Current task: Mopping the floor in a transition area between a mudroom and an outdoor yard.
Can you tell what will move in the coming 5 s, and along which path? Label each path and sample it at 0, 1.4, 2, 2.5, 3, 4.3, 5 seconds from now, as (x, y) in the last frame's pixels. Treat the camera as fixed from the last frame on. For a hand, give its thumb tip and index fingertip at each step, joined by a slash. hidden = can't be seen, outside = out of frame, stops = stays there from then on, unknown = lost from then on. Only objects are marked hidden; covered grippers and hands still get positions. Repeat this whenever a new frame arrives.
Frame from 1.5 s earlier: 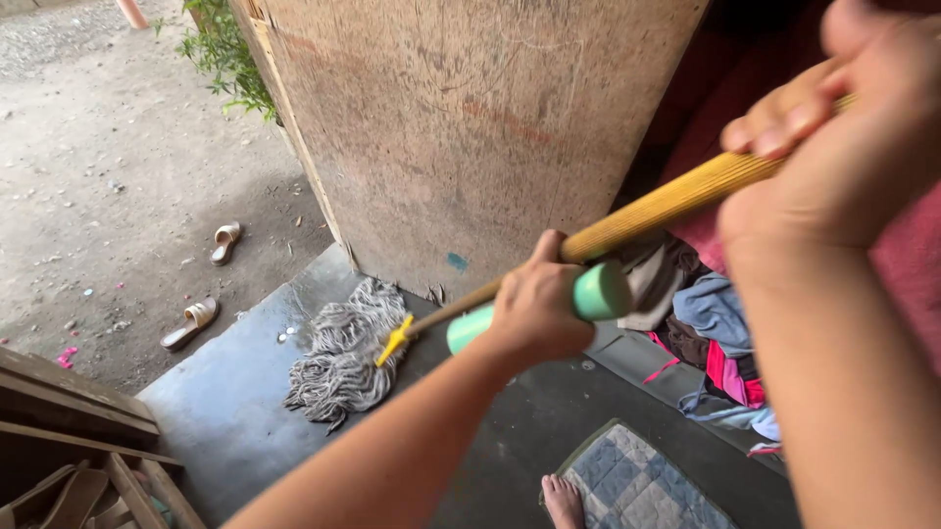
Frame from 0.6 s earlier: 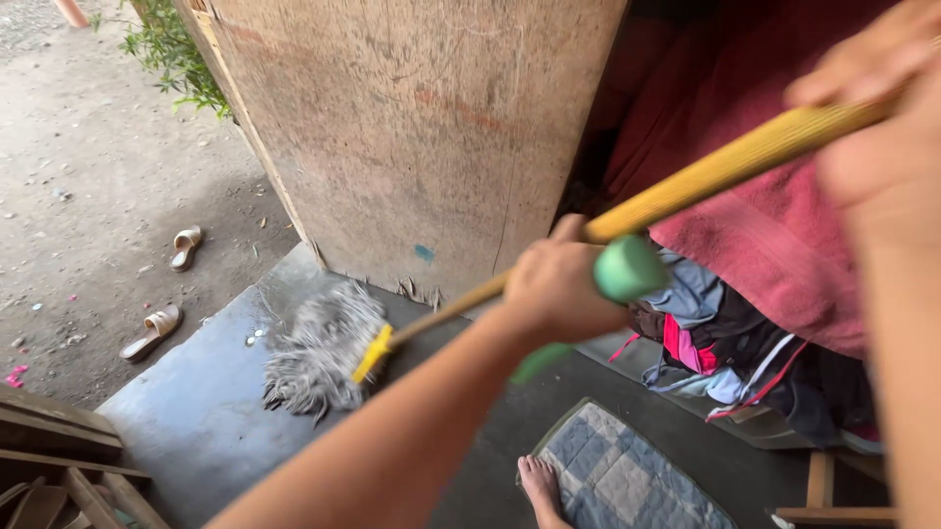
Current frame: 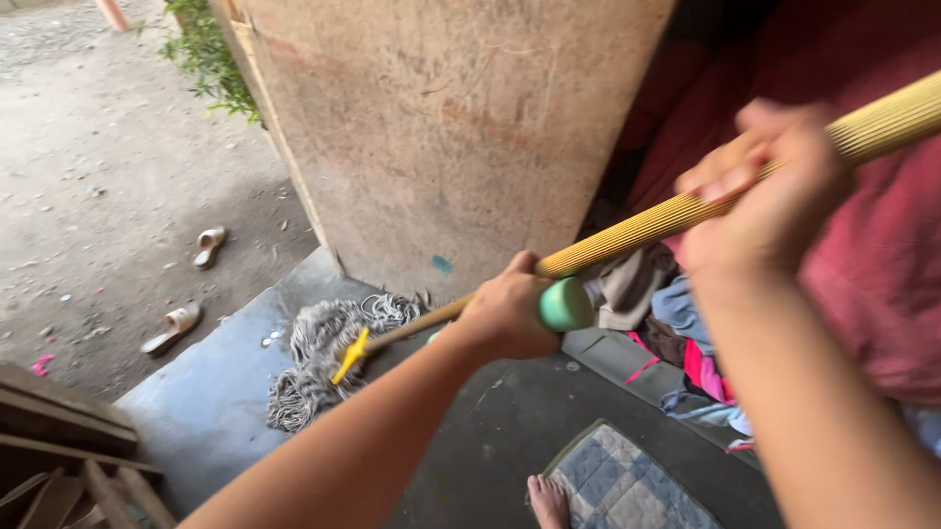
string mop with yellow handle: (448, 310) (455, 296) (597, 199) (700, 181) (625, 219) (610, 198) (479, 209)
green spray bottle: (557, 307) (567, 293) (596, 246) (670, 280) (634, 272) (614, 302) (501, 318)
left hand: (551, 336)/(563, 304) (556, 322)/(573, 290) (605, 287)/(595, 249) (718, 281)/(705, 254) (630, 323)/(617, 293) (654, 299)/(638, 254) (532, 293)/(508, 254)
right hand: (770, 109)/(779, 164) (602, 290)/(614, 301) outside/(817, 30) unknown

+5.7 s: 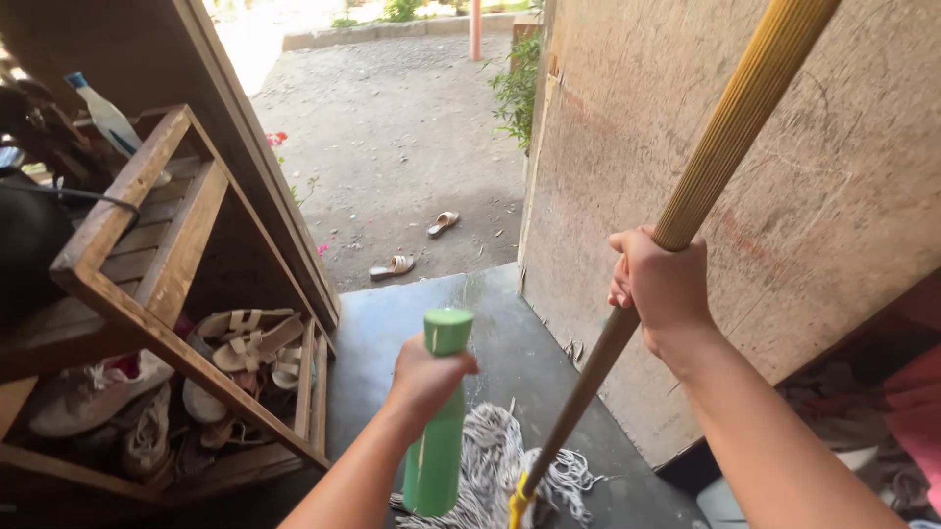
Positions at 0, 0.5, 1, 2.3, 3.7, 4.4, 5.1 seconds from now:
string mop with yellow handle: (606, 350) (546, 387) (540, 400) (532, 380) (499, 378) stops
green spray bottle: (438, 419) (378, 468) (349, 498) (341, 464) (303, 472) stops
left hand: (474, 363)/(466, 351) (411, 417)/(401, 408) (374, 445)/(368, 440) (348, 459)/(345, 444) (313, 448)/(300, 454) (315, 446)/(302, 456) (313, 434)/(299, 448)
right hand: (617, 241)/(627, 261) (545, 282)/(559, 309) (559, 278)/(569, 304) (539, 269)/(552, 296) (492, 270)/(505, 296) (501, 271)/(517, 296) (501, 269)/(514, 292)

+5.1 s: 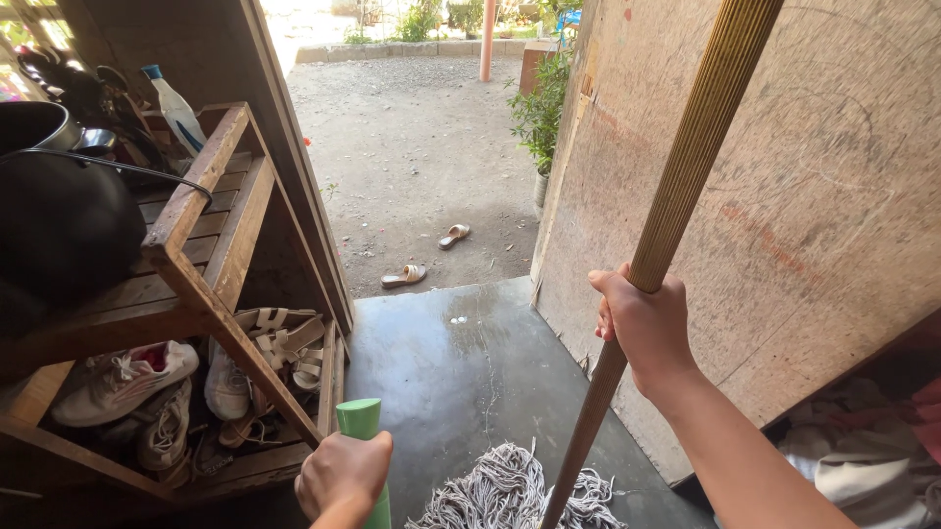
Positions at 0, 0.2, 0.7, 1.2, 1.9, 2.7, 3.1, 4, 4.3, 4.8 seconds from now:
string mop with yellow handle: (603, 382) (601, 381) (601, 382) (605, 384) (595, 384) (602, 381) (598, 377) (617, 391) (619, 384) (682, 386)
green spray bottle: (366, 482) (366, 482) (377, 483) (373, 479) (416, 467) (454, 436) (452, 384) (431, 379) (445, 400) (481, 452)
left hand: (377, 442)/(359, 458) (373, 441)/(361, 450) (386, 445)/(369, 444) (386, 441)/(372, 435) (438, 423)/(431, 413) (484, 386)/(471, 373) (495, 337)/(483, 322) (479, 339)/(461, 328) (495, 359)/(478, 342) (524, 392)/(496, 387)
right hand: (595, 277)/(612, 300) (592, 276)/(609, 300) (593, 279)/(614, 305) (597, 281)/(616, 306) (583, 284)/(603, 310) (588, 282)/(611, 309) (584, 279)/(603, 305) (619, 278)/(637, 298) (613, 275)/(629, 299) (680, 276)/(707, 300)

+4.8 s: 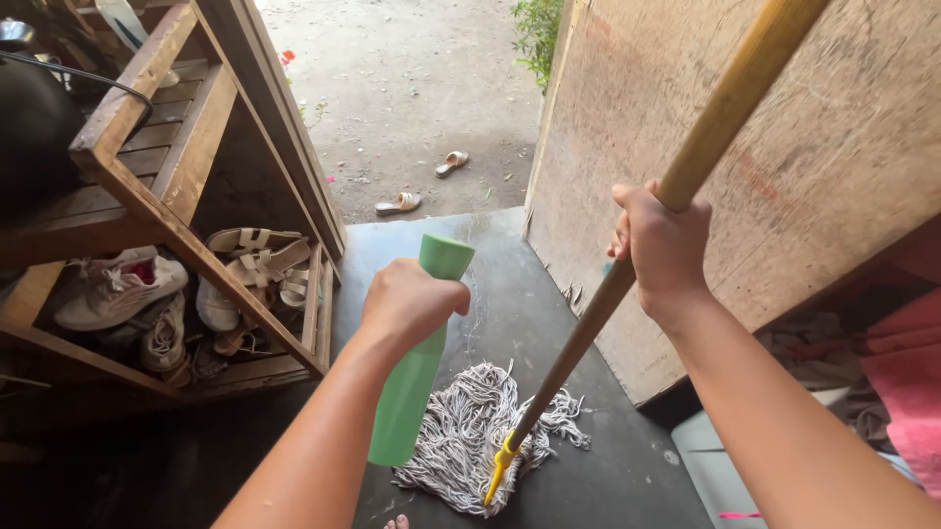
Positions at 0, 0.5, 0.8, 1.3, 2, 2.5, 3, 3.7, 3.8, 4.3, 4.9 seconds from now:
string mop with yellow handle: (606, 300) (628, 313) (600, 320) (564, 312) (594, 307) (570, 311) (560, 303) (558, 302) (559, 301) (550, 304) (547, 305)
green spray bottle: (416, 356) (403, 380) (364, 368) (333, 384) (357, 400) (328, 390) (311, 387) stops
left hand: (459, 303)/(438, 300) (450, 325)/(427, 318) (411, 315)/(395, 304) (384, 335)/(370, 322) (385, 337)/(373, 326) (350, 328)/(341, 320) (335, 324)/(324, 315) (337, 316)/(325, 307) (338, 318)/(325, 308) (337, 321)/(326, 315) (337, 322)/(322, 318)
right hand: (617, 190)/(638, 214) (649, 200)/(672, 228) (627, 198)/(643, 231) (575, 195)/(589, 225) (609, 196)/(628, 220) (582, 198)/(601, 221) (571, 188)/(585, 215) (571, 191)/(589, 217) (571, 191)/(591, 215) (555, 194)/(570, 222) (547, 195)/(563, 221)

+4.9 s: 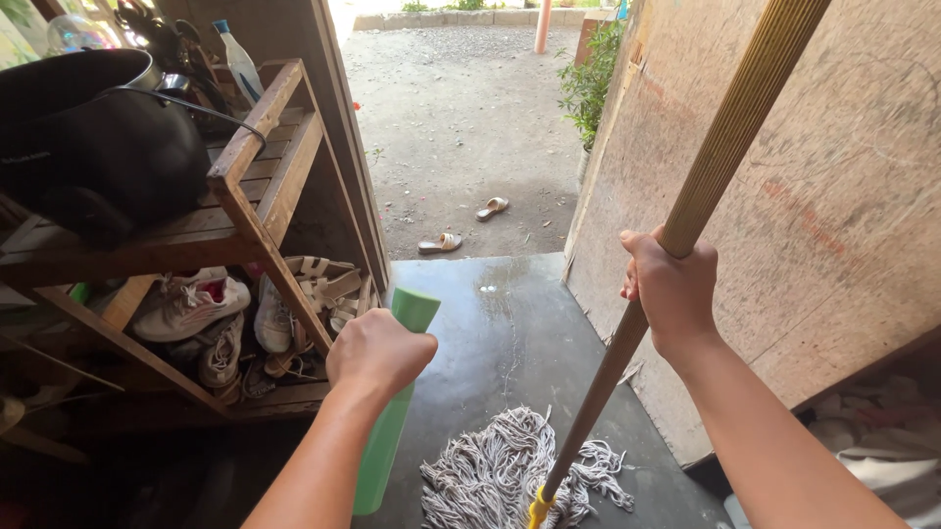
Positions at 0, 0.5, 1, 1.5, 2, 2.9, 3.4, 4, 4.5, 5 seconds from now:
string mop with yellow handle: (625, 341) (621, 332) (627, 336) (628, 338) (629, 335) (611, 332) (614, 338) (596, 335) (584, 333) (579, 336)
green spray bottle: (391, 406) (383, 396) (391, 393) (396, 402) (395, 401) (375, 412) (370, 422) (346, 437) (344, 448) (336, 474)
left hand: (415, 345)/(395, 341) (408, 335)/(386, 338) (416, 341)/(406, 333) (420, 345)/(407, 345) (418, 342)/(405, 346) (391, 348)/(382, 352) (388, 358)/(377, 363) (359, 368)/(346, 374) (357, 389)/(352, 397) (350, 412)/(339, 415)
right hand: (626, 237)/(643, 261) (625, 235)/(645, 257) (633, 234)/(650, 257) (629, 236)/(647, 262) (633, 236)/(653, 259) (605, 234)/(620, 259) (614, 238)/(632, 260) (595, 233)/(609, 256) (572, 235)/(585, 258) (569, 234)/(582, 254)

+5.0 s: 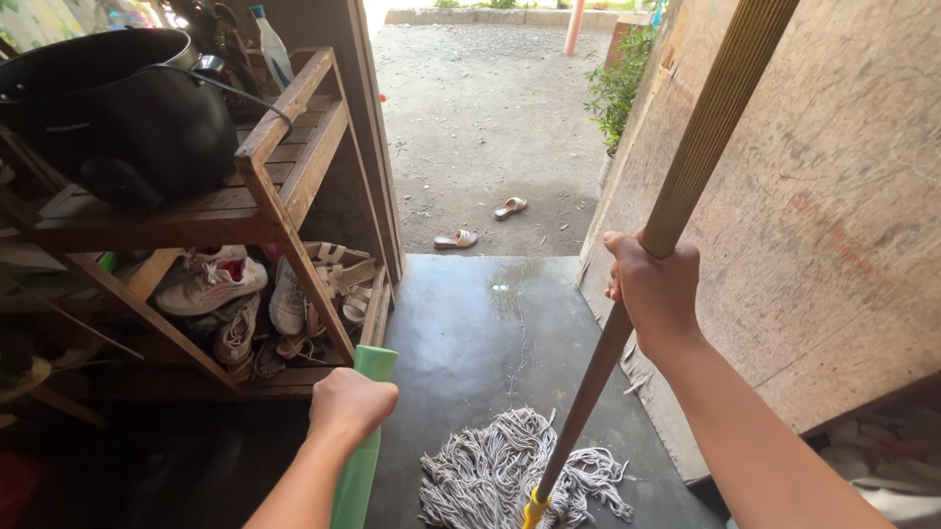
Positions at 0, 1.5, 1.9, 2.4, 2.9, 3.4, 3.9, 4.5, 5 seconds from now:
string mop with yellow handle: (612, 341) (667, 351) (666, 359) (726, 294) (752, 230) (769, 323) (726, 329) (646, 344) (691, 348)
green spray bottle: (359, 456) (573, 350) (580, 366) (625, 420) (657, 329) (663, 427) (691, 380) (624, 383) (629, 417)
left hand: (376, 397)/(364, 399) (588, 288)/(627, 245) (609, 304)/(654, 276) (690, 415)/(704, 357) (722, 337)/(727, 309) (723, 434)/(735, 397) (685, 403)/(694, 384) (614, 399)/(622, 377) (669, 422)/(686, 393)
right hand: (609, 238)/(621, 259) (646, 282)/(656, 262) (668, 257)/(657, 274) (795, 119)/(802, 182) outside outside outside (812, 295)/(799, 343) (862, 311)/(845, 345)

